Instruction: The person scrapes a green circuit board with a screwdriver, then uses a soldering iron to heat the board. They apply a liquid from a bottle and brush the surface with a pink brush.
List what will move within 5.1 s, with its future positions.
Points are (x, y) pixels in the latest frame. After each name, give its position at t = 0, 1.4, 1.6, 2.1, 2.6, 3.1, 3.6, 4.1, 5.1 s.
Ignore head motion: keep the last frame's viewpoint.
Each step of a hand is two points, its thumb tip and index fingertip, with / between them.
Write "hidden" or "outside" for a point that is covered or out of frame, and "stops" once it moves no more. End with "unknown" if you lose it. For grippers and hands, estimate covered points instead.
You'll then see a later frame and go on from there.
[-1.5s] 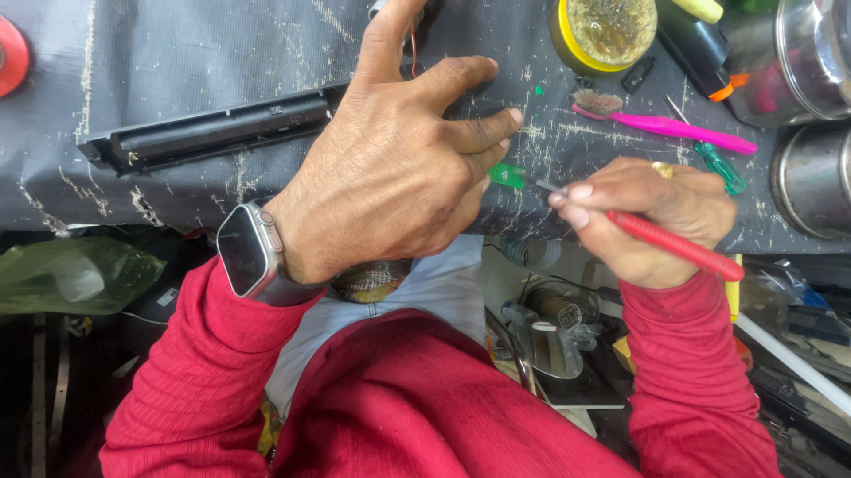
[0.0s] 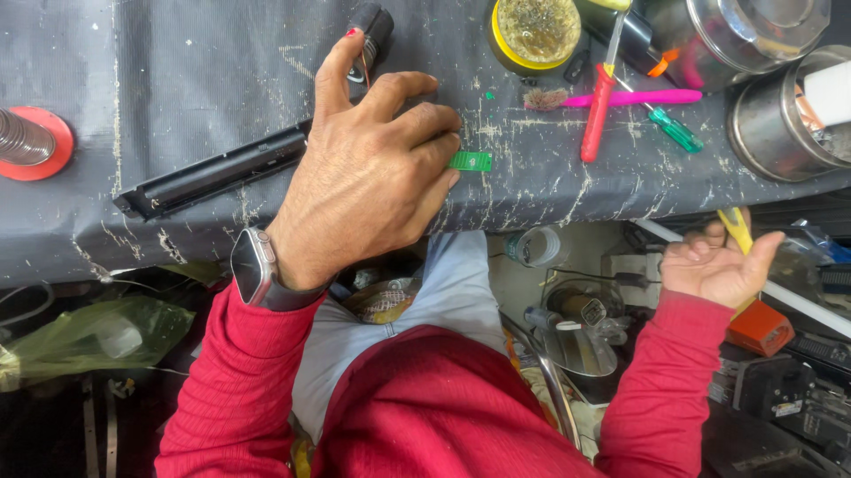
yellow soldering iron: (738, 232) (752, 92) (734, 206) (640, 273) (639, 277) (615, 298) stops
green circuit board: (465, 161) (465, 161) (465, 161) (473, 174) stops
left hand: (449, 173)/(444, 146) (452, 173)/(443, 154) (450, 170)/(447, 155) (454, 174)/(449, 168) stops
right hand: (779, 240)/(732, 219) (757, 78)/(739, 83) (772, 217)/(766, 187) (633, 276)/(654, 251) (621, 276)/(649, 252) (596, 282)/(596, 256) (607, 293)/(601, 259) (601, 299)/(595, 262) (604, 303)/(596, 262)

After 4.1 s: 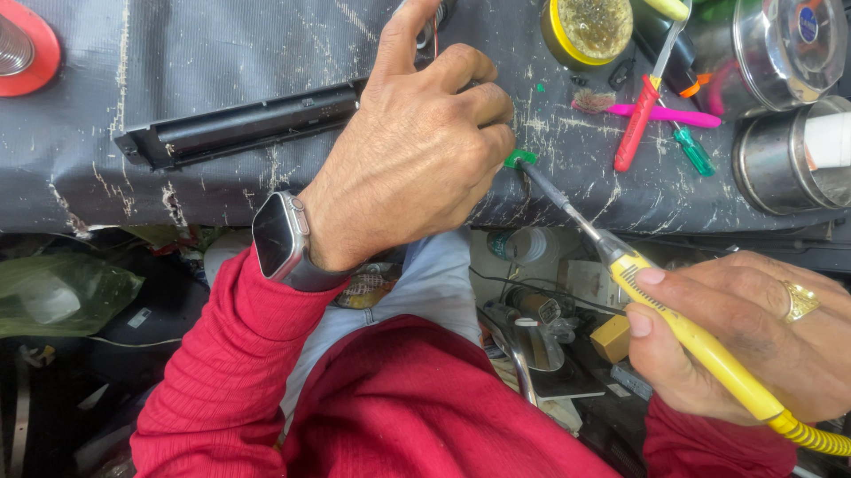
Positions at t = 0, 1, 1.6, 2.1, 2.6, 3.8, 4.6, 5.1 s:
yellow soldering iron: (657, 300) (655, 300) (652, 299) (656, 293) (652, 295) (608, 313) (729, 334) (756, 283)
green circuit board: (517, 157) (517, 157) (517, 157) (518, 157) (515, 157) (521, 157) (523, 158) (449, 140)
left hand: (481, 148)/(489, 142) (483, 150)/(488, 144) (483, 151)/(488, 145) (480, 153)/(489, 146) (480, 153)/(487, 148) (486, 152)/(488, 142) (489, 151)/(488, 144) (437, 151)/(439, 117)
right hand: (636, 301)/(647, 263) (636, 305)/(646, 263) (636, 302)/(646, 264) (642, 286)/(661, 247) (637, 292)/(652, 253) (604, 320)/(594, 276) (719, 370)/(755, 328) (802, 305)/(786, 299)

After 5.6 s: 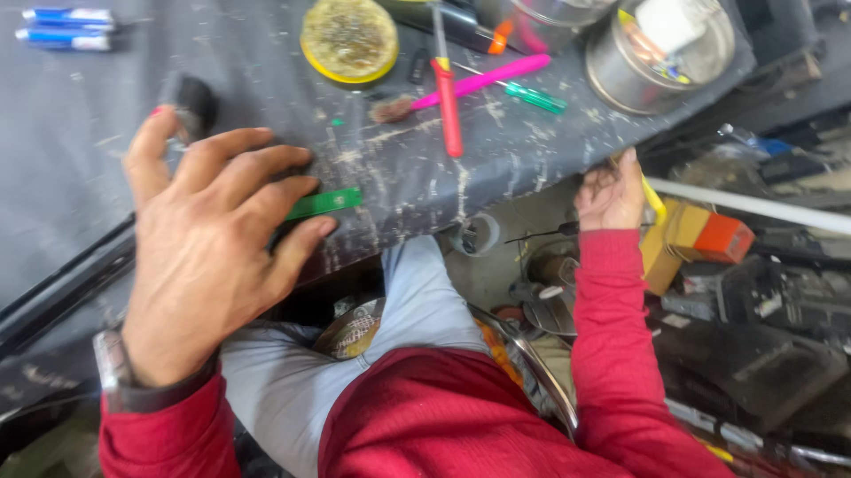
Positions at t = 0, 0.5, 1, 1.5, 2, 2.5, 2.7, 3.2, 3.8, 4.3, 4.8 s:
red-handled scalpel: (444, 80) (444, 80) (516, 208) (535, 135) (458, 217) (448, 215) (449, 208) (451, 202) (453, 206) (446, 207) (445, 206)
green circuit board: (319, 203) (319, 207) (325, 212) (322, 221) (323, 223) (323, 229) stops
left hand: (321, 219)/(304, 189) (317, 228)/(302, 198) (295, 222)/(301, 210) (297, 233)/(297, 218) (301, 230)/(296, 229) (305, 241)/(293, 242) (306, 244)/(291, 245) (308, 252)/(293, 246) (306, 249)/(291, 249) (304, 258)/(281, 259) (303, 258)/(282, 257)
right hand: (632, 149)/(609, 162) (467, 114)/(442, 96) (506, 206)/(524, 188) (477, 133)/(494, 133) (423, 224)/(416, 184) (407, 217)/(404, 206) (406, 209)/(403, 201) stops

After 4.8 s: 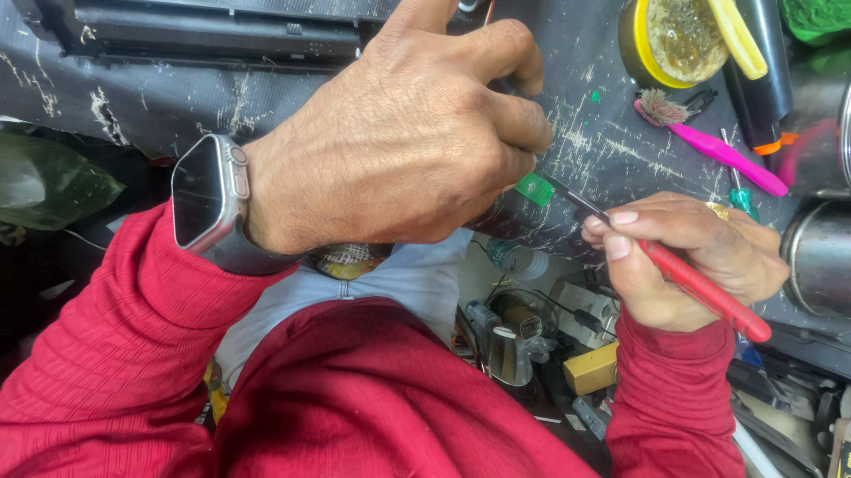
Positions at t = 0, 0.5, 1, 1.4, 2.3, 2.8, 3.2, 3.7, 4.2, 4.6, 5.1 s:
red-handled scalpel: (657, 254) (651, 257) (651, 256) (644, 272) (639, 278) (639, 274) (633, 274) (636, 274) (641, 273) (643, 269) (647, 265)
left hand: (490, 197)/(470, 179) (495, 194)/(469, 181) (501, 194)/(465, 182) (500, 197)/(472, 183) (499, 195)/(469, 183) (494, 197)/(472, 181) (503, 190)/(481, 177) (502, 191)/(491, 173) stops
right hand: (607, 221)/(622, 219) (601, 221)/(615, 219) (605, 222)/(619, 220) (603, 226)/(618, 222) (585, 239)/(601, 235) (586, 236)/(606, 231) (586, 242)/(602, 233) (590, 238)/(605, 229) stops

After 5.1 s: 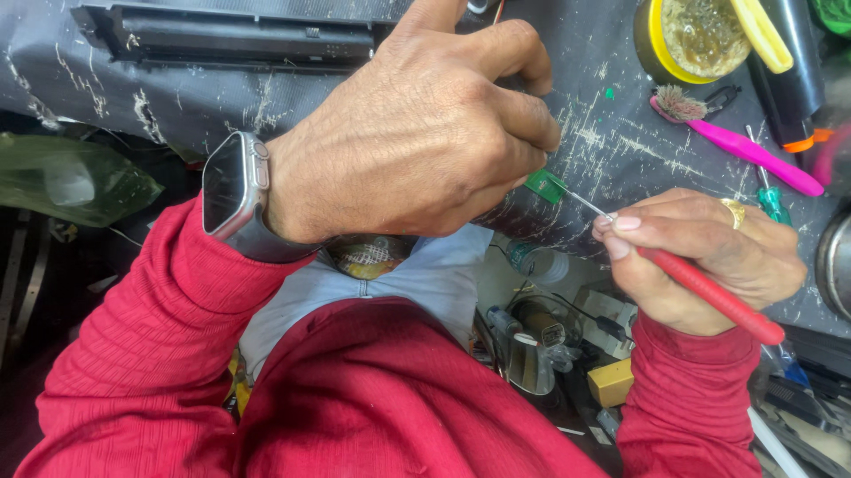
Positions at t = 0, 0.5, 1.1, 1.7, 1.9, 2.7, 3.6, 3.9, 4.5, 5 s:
red-handled scalpel: (662, 260) (686, 267) (772, 245) (756, 248) (763, 247) (773, 254) (758, 233) (771, 238) (697, 282) (680, 262)
green circuit board: (544, 185) (545, 184) (542, 172) (541, 174) (539, 174) (542, 175) (538, 183) (569, 154) (554, 145) (560, 144)
left hand: (508, 186)/(499, 172) (503, 176)/(518, 158) (503, 164)/(527, 154) (503, 163)/(524, 156) (499, 165)/(522, 156) (504, 164)/(525, 157) (504, 195)/(519, 161) (533, 161)/(536, 131) (546, 117)/(536, 117) (548, 111)/(533, 123)
right hand: (603, 229)/(622, 219) (600, 228)/(619, 217) (606, 212)/(626, 207) (599, 214)/(623, 207) (602, 214)/(624, 208) (601, 212)/(624, 210) (688, 229)/(706, 205) (684, 206)/(687, 187) (645, 232)/(660, 217) (623, 223)/(634, 205)

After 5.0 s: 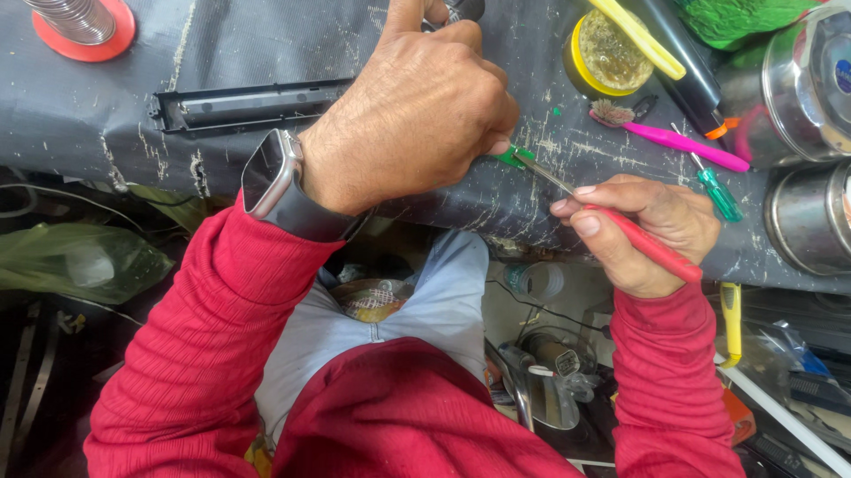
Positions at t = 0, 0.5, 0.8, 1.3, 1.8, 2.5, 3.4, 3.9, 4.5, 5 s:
red-handled scalpel: (612, 219) (618, 220) (658, 217) (760, 173) (716, 142) (705, 132) stops
green circuit board: (511, 155) (512, 157) (514, 154) (530, 163) (513, 163) (429, 145) (501, 160) (516, 158) (531, 153) (550, 153)
long black plastic housing: (279, 102) (279, 102) (279, 102) (279, 102) (279, 102) (279, 102) (390, 167) (447, 169) (462, 168) (454, 170)
left hand: (494, 132)/(486, 144) (486, 130)/(484, 146) (487, 126)/(485, 145) (488, 150)/(502, 147) (500, 177)/(500, 153) (208, 156)/(137, 95) (378, 262)/(371, 189) (453, 233)/(471, 219) (474, 230)/(482, 227) (446, 223)/(472, 219)
right hand: (580, 210)/(585, 193) (586, 207)/(587, 202) (645, 201)/(632, 193) (718, 158)/(750, 149) (739, 142)/(732, 118) (470, 178)/(485, 151) (535, 183)/(578, 179) (541, 186)/(564, 172) (564, 184)/(567, 174) (586, 174)/(595, 156)

